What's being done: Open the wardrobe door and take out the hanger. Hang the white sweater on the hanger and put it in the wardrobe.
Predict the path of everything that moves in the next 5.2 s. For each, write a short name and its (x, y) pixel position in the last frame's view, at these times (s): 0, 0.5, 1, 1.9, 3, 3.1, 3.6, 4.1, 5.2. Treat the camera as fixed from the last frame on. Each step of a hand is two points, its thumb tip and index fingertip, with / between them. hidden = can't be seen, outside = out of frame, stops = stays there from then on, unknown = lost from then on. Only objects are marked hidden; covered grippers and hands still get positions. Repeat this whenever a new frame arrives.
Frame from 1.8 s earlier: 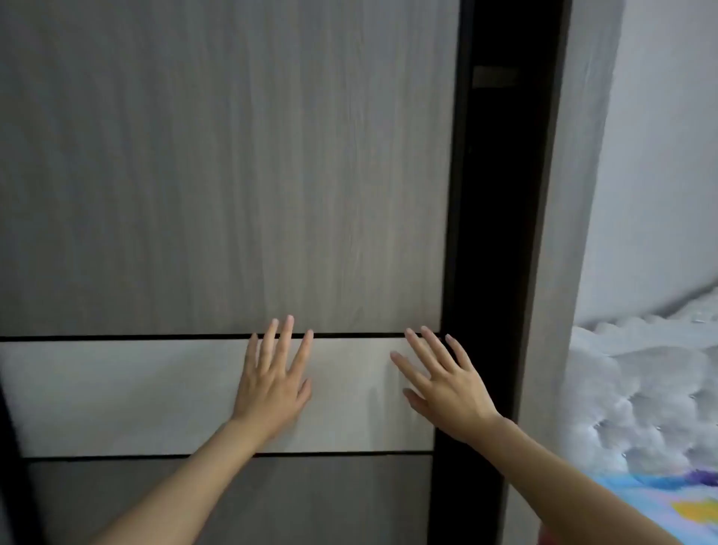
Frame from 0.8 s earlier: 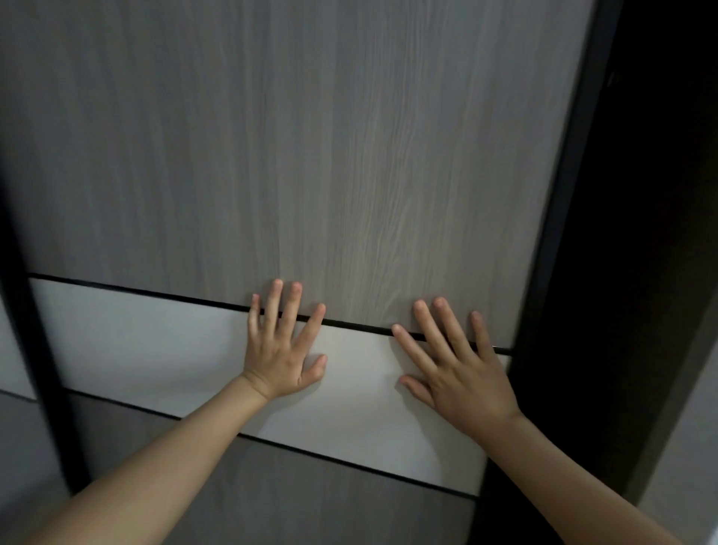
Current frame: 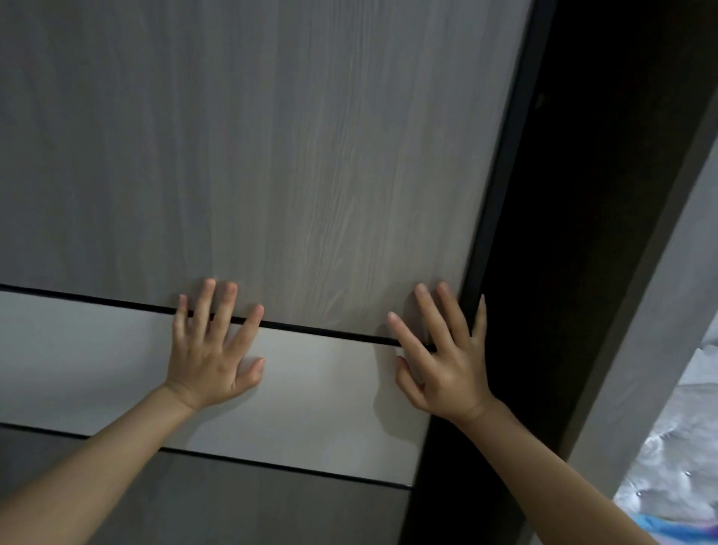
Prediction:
grey sliding wardrobe door with white stripe: (230, 242) (157, 220) (88, 203) outside outside outside outside outside hidden
pink wire hanger: hidden hidden hidden (178, 161) (178, 161) (178, 161) (167, 161) (195, 147) outside
left hand: (267, 345)/(261, 293) (184, 331)/(181, 281) (44, 328)/(15, 280) outside outside outside outside outside outside
right hand: (398, 342)/(392, 301) (316, 335)/(303, 293) (164, 316)/(160, 287) outside outside (49, 182)/(82, 165) (70, 187)/(76, 206) (120, 159)/(141, 178) unknown

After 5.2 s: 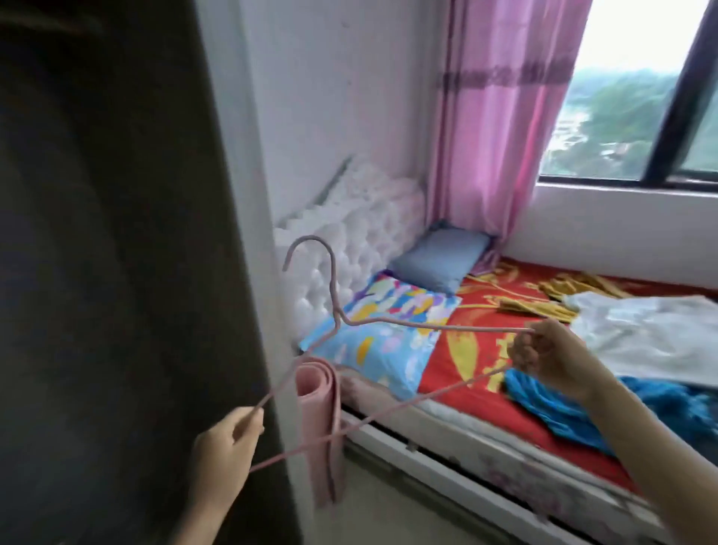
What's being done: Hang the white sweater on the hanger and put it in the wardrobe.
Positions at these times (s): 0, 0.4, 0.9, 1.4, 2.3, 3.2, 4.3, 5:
pink wire hanger: (365, 354) (571, 395) (553, 374) (548, 361) (569, 366) stops
fuzzy white sweater: (668, 337) (668, 337) (668, 337) (668, 337) (668, 337) (710, 344) outside outside
left hand: (257, 418)/(265, 425) (438, 410)/(447, 410) (471, 360)/(465, 363) (496, 329)/(479, 320) (626, 317)/(614, 308) (601, 325)/(582, 322) (644, 268)/(626, 282) outside
right hand: (521, 328)/(526, 351) outside (675, 383)/(665, 396) (673, 364)/(685, 383) outside outside outside outside

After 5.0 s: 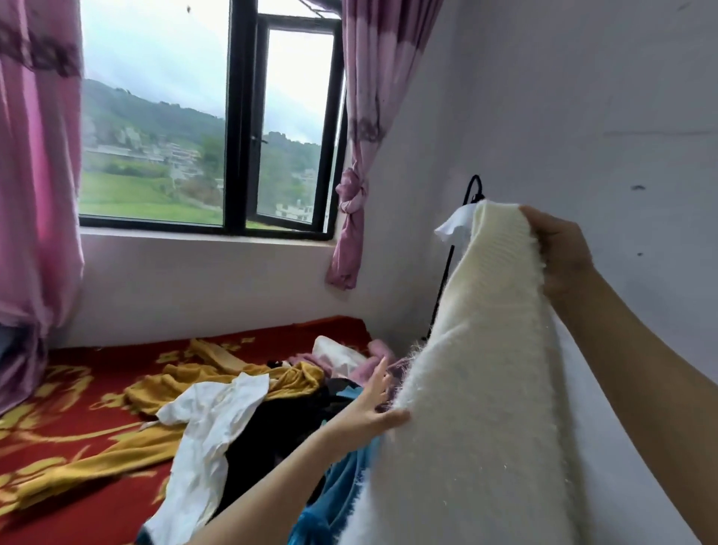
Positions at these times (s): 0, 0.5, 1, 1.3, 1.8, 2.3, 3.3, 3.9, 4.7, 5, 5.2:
pink wire hanger: outside outside outside outside outside outside outside outside outside (135, 458) (109, 388)
fuzzy white sweater: (477, 410) (405, 413) (257, 428) (59, 440) outside outside outside outside outside outside outside
left hand: (423, 416)/(393, 357) (379, 436)/(374, 433) (190, 423)/(191, 437) outside outside outside outside outside outside outside outside
right hand: (508, 209)/(489, 216) (423, 235)/(405, 238) (276, 249)/(258, 251) (162, 245)/(168, 253) outside outside outside outside outside (160, 450)/(148, 455) (100, 376)/(114, 374)

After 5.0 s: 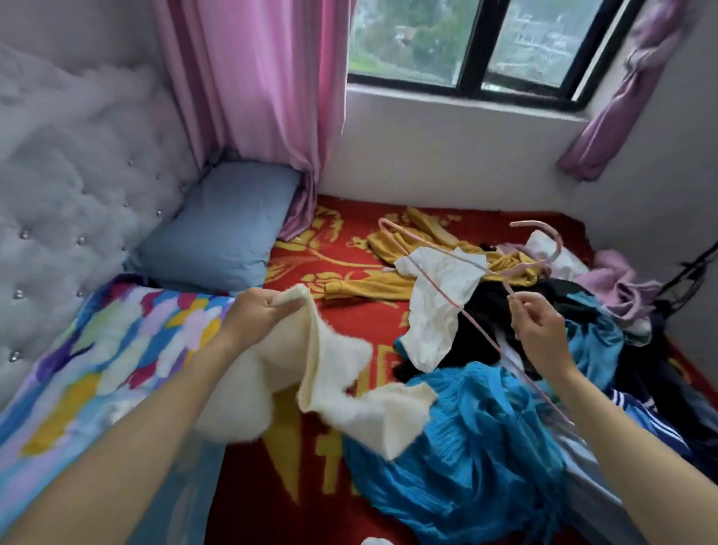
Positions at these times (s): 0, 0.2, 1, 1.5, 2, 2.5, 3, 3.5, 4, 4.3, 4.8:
pink wire hanger: (491, 301) (486, 240) (460, 293) (438, 339) (444, 348) (438, 351) (428, 358) (449, 345) (404, 378) (429, 375) (476, 345)
fuzzy white sweater: (303, 371) (293, 378) (294, 446) (277, 459) (282, 459) (276, 468) (279, 464) (292, 452) (331, 451) (321, 407) (340, 377)
left hand: (308, 295)/(267, 321) (309, 272)/(261, 290) (269, 329)/(220, 352) (241, 339)/(230, 378) (249, 338)/(251, 364) (241, 348)/(241, 368) (249, 353)/(234, 368) (278, 342)/(263, 342) (381, 351)/(371, 338) (324, 356)/(283, 301) (284, 314)/(272, 319)
right hand: (510, 301)/(502, 302) (497, 229)/(492, 229) (466, 247)/(460, 263) (439, 288)/(443, 310) (442, 294)/(444, 320) (434, 297)/(436, 322) (428, 303)/(433, 326) (452, 299)/(457, 323) (377, 352)/(388, 370) (430, 338)/(434, 357) (486, 303)/(481, 328)

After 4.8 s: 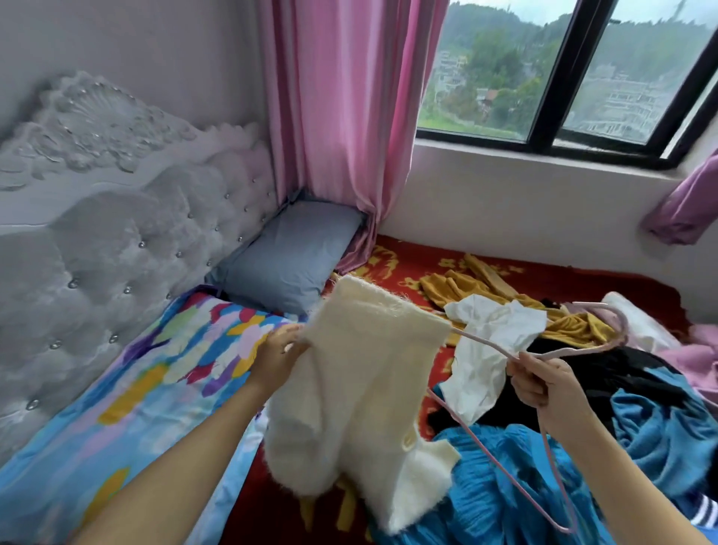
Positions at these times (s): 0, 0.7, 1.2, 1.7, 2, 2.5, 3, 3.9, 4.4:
pink wire hanger: (494, 388) (516, 381) (540, 378) (548, 350) (507, 349) (445, 329) (392, 271) (294, 246) (376, 244)
fuzzy white sweater: (359, 399) (373, 371) (402, 392) (396, 421) (395, 428) (373, 422) (352, 387) (346, 386) (368, 369)
left hand: (317, 330)/(310, 336) (353, 220)/(349, 216) (390, 309)/(379, 224) (435, 300)/(391, 315) (462, 317)/(424, 337) (433, 299)/(395, 322) (365, 232)/(351, 256) (271, 199)/(262, 233) (335, 199)/(316, 227)
right hand: (516, 351)/(507, 375) (527, 347)/(553, 379) (553, 335)/(572, 370) (553, 302)/(570, 346) (518, 291)/(454, 321) (452, 302)/(436, 313) (450, 374)/(466, 361) (537, 353)/(545, 370) (402, 251)/(412, 264)

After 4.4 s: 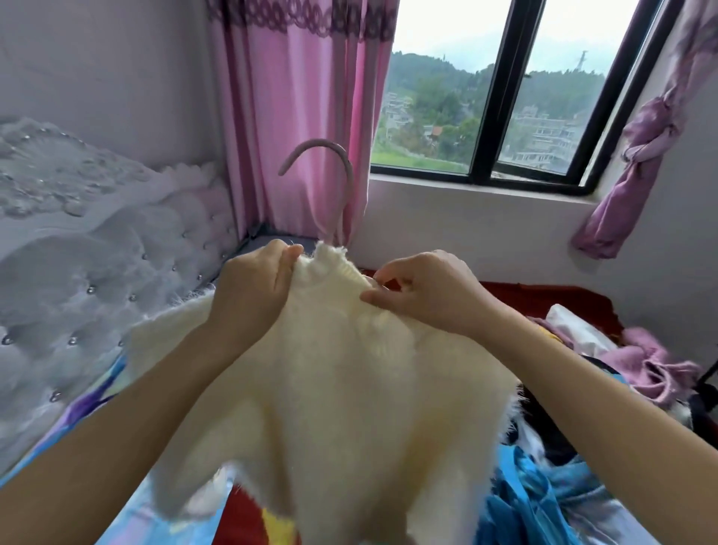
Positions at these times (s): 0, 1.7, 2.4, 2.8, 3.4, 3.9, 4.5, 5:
pink wire hanger: (337, 281) hidden (365, 195) (330, 211) (320, 221) (338, 249) (205, 393) hidden
fuzzy white sweater: (337, 399) (302, 338) (300, 340) (268, 357) (289, 367) (295, 367) outside hidden
right hand: (360, 286)/(370, 297) (564, 263)/(560, 260) (481, 276)/(487, 285) (461, 290)/(454, 274) (433, 239)/(423, 223) (352, 240)/(363, 265) (198, 363)/(243, 388) unknown

